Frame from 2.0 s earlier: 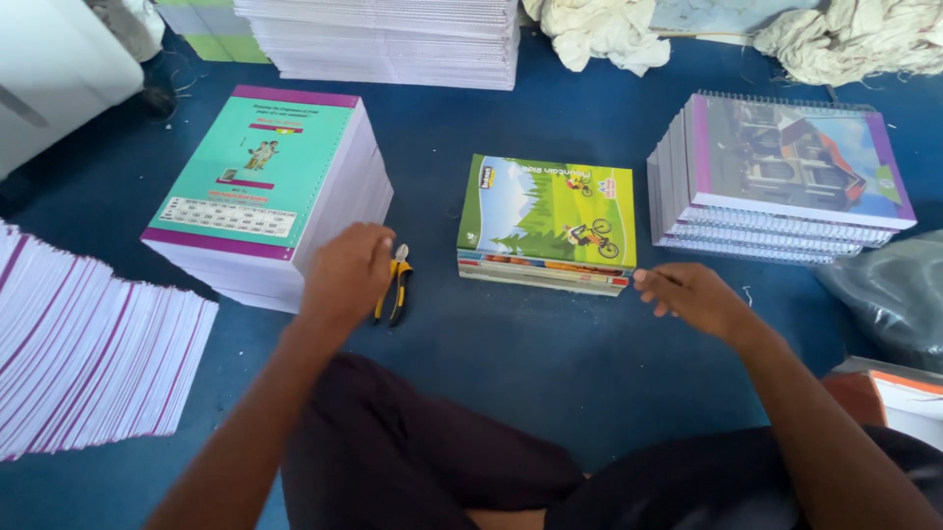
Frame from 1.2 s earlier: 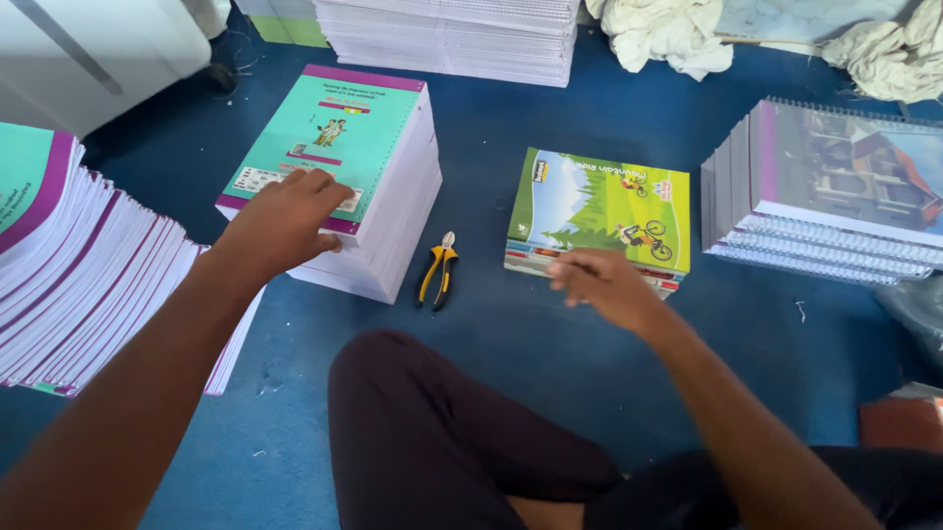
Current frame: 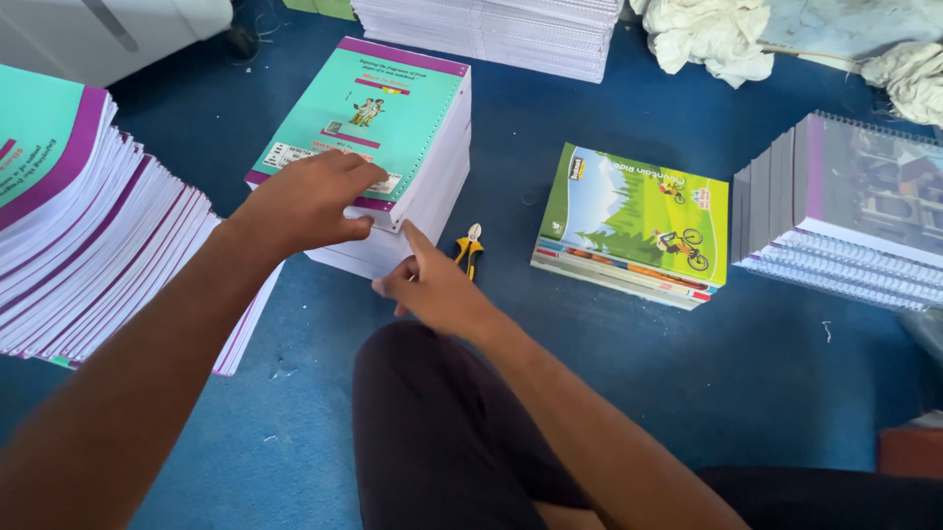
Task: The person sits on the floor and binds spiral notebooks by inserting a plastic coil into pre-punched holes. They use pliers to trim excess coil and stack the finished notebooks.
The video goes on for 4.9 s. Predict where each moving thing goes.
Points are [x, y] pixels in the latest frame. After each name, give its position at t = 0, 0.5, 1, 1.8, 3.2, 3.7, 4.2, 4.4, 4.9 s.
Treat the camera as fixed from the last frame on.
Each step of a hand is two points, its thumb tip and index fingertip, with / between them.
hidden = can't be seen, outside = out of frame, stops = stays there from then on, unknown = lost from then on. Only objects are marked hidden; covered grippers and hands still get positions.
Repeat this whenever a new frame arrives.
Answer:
teal and purple punched notebook: [367, 125] [366, 124] [366, 125] [362, 122] [556, 164] [650, 250] [642, 235] [635, 224] [618, 257]
left hand: [363, 227]/[379, 177] [365, 229]/[379, 175] [371, 233]/[385, 173] [372, 214]/[376, 200] [511, 180]/[520, 201] [466, 167]/[538, 243] [552, 186]/[566, 211] [563, 204]/[571, 208] [537, 250]/[545, 249]
right hand: [379, 287]/[409, 221] [379, 268]/[402, 222] [431, 255]/[400, 216] [455, 177]/[427, 206] [596, 180]/[589, 162] [678, 273]/[659, 231] [736, 276]/[689, 226] [730, 257]/[694, 219] [660, 326]/[638, 279]

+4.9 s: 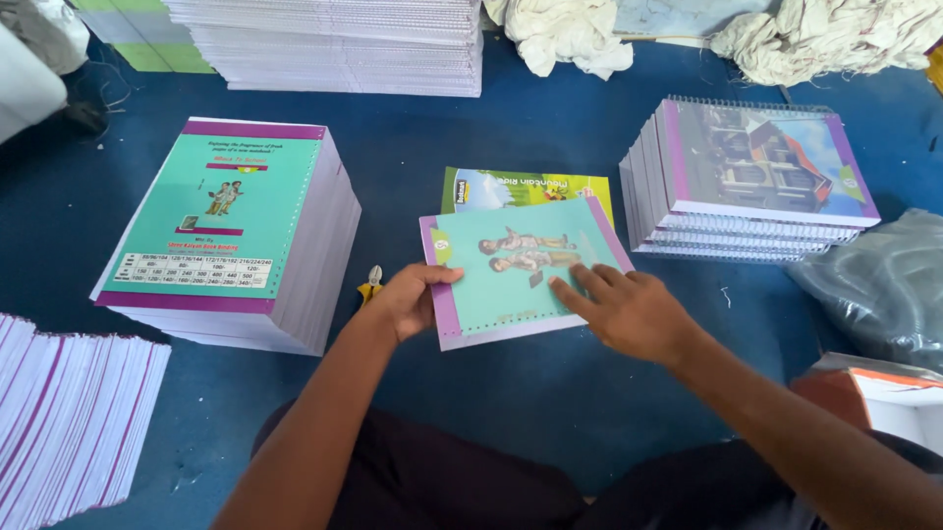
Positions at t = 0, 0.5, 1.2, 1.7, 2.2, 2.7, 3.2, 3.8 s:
teal and purple punched notebook: [526, 268] [520, 278] [554, 207] [551, 213] [550, 210] [550, 211] [548, 203] [553, 202]
left hand: [459, 269]/[469, 265] [457, 287]/[456, 265] [465, 233]/[464, 200] [458, 229]/[446, 190] [466, 228]/[449, 188] [467, 228]/[452, 193] [463, 228]/[451, 193] [463, 216]/[449, 194]
right hand: [590, 318]/[558, 278] [581, 300]/[612, 243] [634, 227]/[635, 197] [634, 241]/[640, 201] [631, 238]/[634, 199] [626, 239]/[629, 205] [621, 232]/[621, 206] [620, 229]/[630, 209]

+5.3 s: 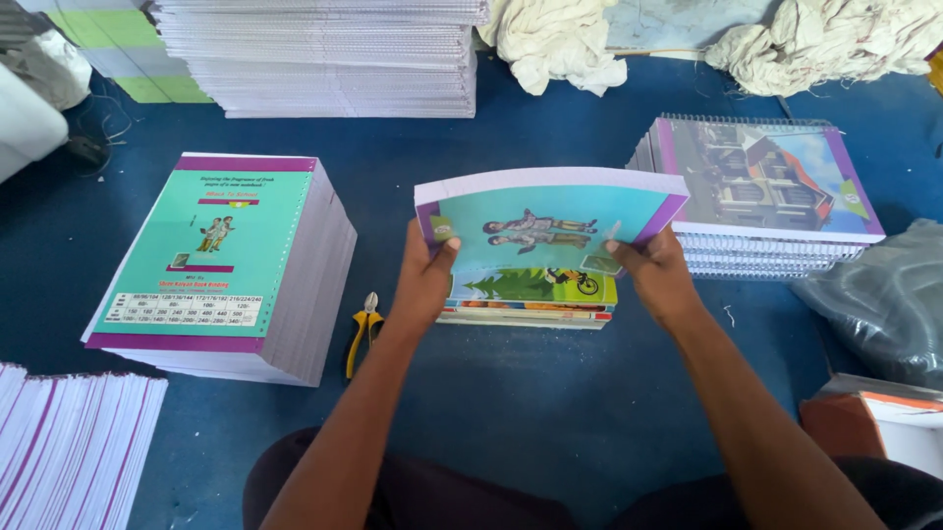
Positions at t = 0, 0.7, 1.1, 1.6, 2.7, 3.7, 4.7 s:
teal and purple punched notebook: [545, 222] [546, 228] [537, 215] [536, 242] [539, 256] stops
left hand: [456, 239]/[447, 219] [446, 257]/[439, 236] [446, 252]/[444, 244] [451, 263]/[448, 263] [460, 274]/[446, 274] [456, 270]/[442, 275] [452, 274]/[441, 273]
right hand: [610, 245]/[619, 218] [622, 258]/[621, 239] [629, 245]/[624, 237] [627, 256]/[619, 252] [624, 274]/[622, 274] [629, 268]/[619, 276] [620, 276]/[616, 277]

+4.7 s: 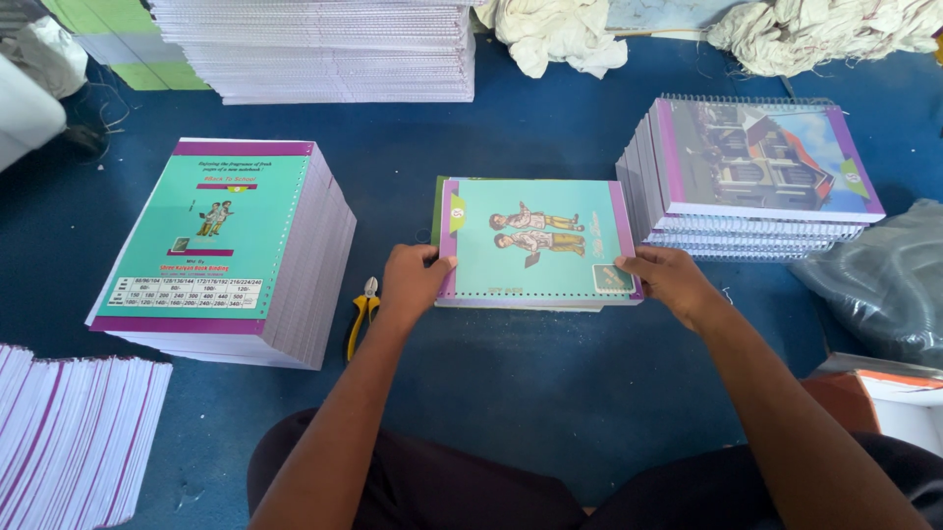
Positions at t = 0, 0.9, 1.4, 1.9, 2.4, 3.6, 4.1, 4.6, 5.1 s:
clear plastic spiral coil: hidden hidden hidden hidden hidden [770, 302] [553, 356] [540, 362] [553, 360]
left hand: [453, 260]/[442, 259] [517, 215]/[514, 199] [700, 253]/[704, 235] [762, 284]/[766, 267] [743, 285]/[745, 268] [559, 302]/[571, 294] [539, 342]/[554, 328] [557, 379]/[550, 345] [563, 381]/[554, 344]
right hand: [620, 260]/[617, 262] [674, 246]/[678, 257] [874, 302]/[859, 298] [864, 440]/[862, 427] [797, 502]/[807, 501] [807, 323]/[833, 250] [582, 359]/[575, 305] [596, 342]/[583, 346] [579, 364]/[570, 370]

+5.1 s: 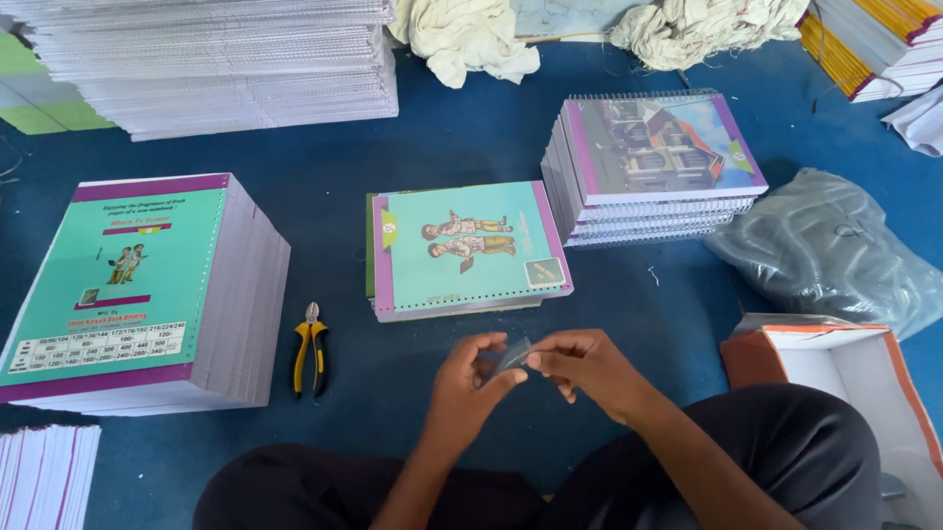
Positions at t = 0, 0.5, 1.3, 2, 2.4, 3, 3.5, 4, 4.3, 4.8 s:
clear plastic spiral coil: [508, 358] [495, 367] [499, 370] [503, 334] [501, 321] [472, 294] [497, 288] [498, 303] [498, 303] [491, 292]
left hand: [520, 377]/[508, 342] [520, 380]/[508, 349] [524, 386]/[513, 351] [457, 356]/[462, 343] [425, 361]/[433, 353] [278, 315]/[295, 331] [229, 328]/[246, 330] [213, 348]/[230, 350] [213, 346]/[230, 349] [386, 310]/[398, 317]
right hand: [533, 358]/[526, 365] [529, 366]/[521, 372] [536, 374]/[536, 380] [603, 303]/[594, 315] [610, 291]/[606, 304] [651, 267]/[643, 276] [759, 250]/[754, 252] [797, 274]/[797, 267] [789, 270]/[788, 261] [641, 265]/[631, 276]

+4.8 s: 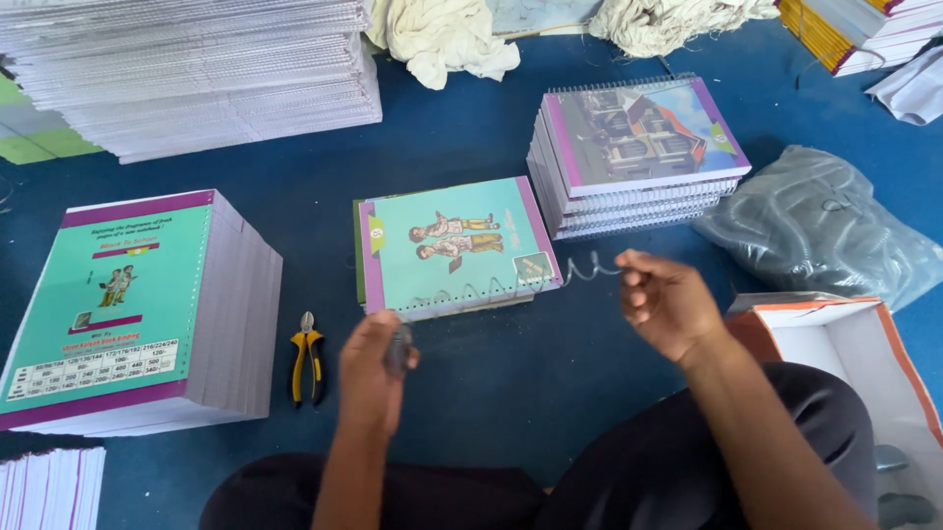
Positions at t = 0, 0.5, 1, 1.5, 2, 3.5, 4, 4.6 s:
clear plastic spiral coil: [486, 290] [498, 315] [500, 320] [508, 327] [515, 328] [520, 309] [477, 282] [476, 279]
left hand: [382, 315]/[395, 321] [479, 345]/[480, 340] [491, 349]/[498, 343] [503, 354]/[511, 350] [511, 363]/[512, 346] [427, 348]/[434, 343] [283, 324]/[297, 324] [194, 338]/[206, 336]
right hand: [634, 253]/[625, 264] [576, 289]/[569, 274] [522, 350]/[511, 340] [522, 352]/[518, 337] [532, 339]/[524, 337] [618, 263]/[611, 271] [658, 240]/[651, 248] [756, 228]/[750, 231]

